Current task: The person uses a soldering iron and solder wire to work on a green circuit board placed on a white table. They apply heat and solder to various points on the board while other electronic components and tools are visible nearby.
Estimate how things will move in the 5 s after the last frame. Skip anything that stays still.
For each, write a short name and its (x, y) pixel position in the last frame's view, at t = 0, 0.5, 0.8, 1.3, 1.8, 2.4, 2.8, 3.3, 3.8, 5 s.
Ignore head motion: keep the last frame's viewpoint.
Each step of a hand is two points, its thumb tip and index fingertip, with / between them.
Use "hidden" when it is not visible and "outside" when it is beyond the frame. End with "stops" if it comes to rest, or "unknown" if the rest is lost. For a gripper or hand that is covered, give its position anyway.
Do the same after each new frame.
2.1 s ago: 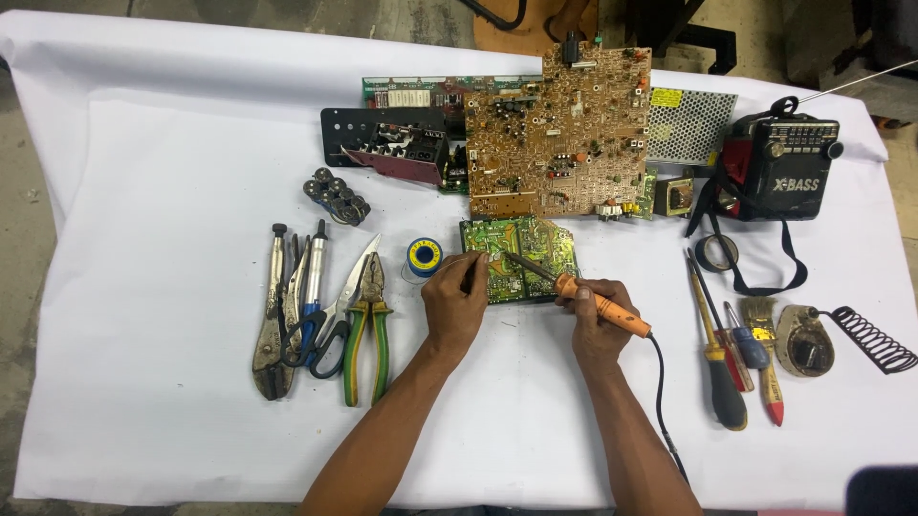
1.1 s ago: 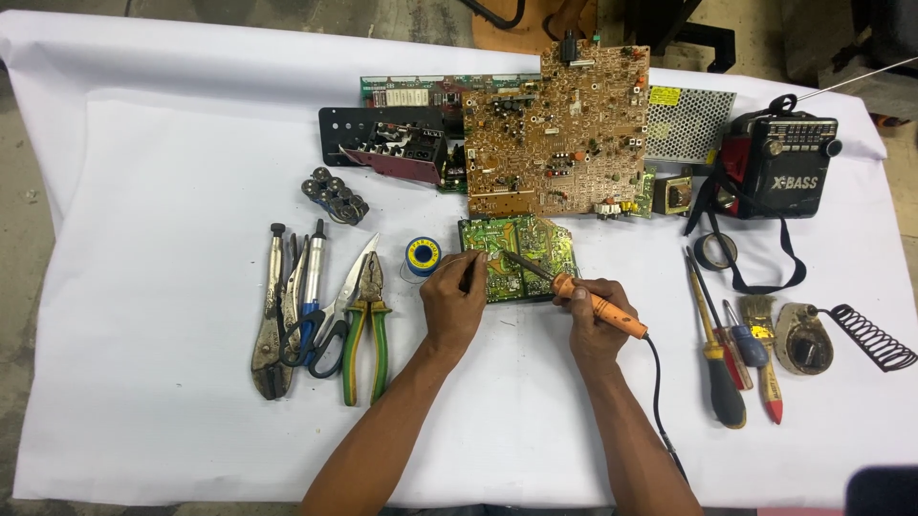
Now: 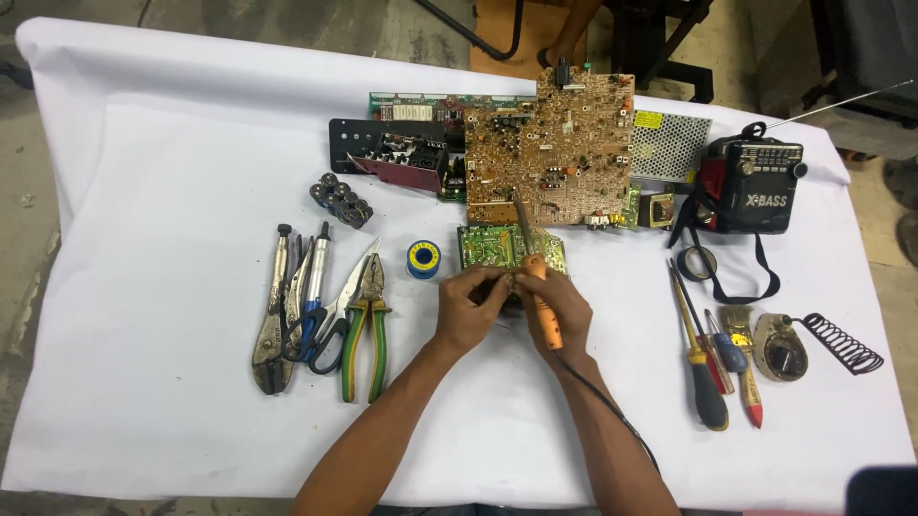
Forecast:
orange-handled soldering iron: (538, 278) (552, 302) (620, 331) outside outside (904, 384) (864, 372) stops
blue and yellow spool of solder wire: (423, 259) (423, 259) (423, 259) (423, 259) (423, 259) (423, 259) (423, 259) (423, 259) (428, 262) (405, 276)
left hand: (512, 274)/(512, 274) (487, 274)/(490, 279) (470, 273)/(473, 278) (466, 281)/(465, 279) (470, 284)/(467, 281) (485, 290)/(484, 285) (482, 285)/(484, 280) (482, 299)/(480, 305) (432, 276)/(431, 239) (493, 320)/(480, 272)
right hand: (512, 287)/(515, 281) (529, 306)/(517, 302) (576, 318)/(576, 302) outside outside (908, 386)/(908, 377) (647, 371)/(652, 360) (465, 272)/(457, 265) (464, 232)/(456, 237) (530, 294)/(529, 228)

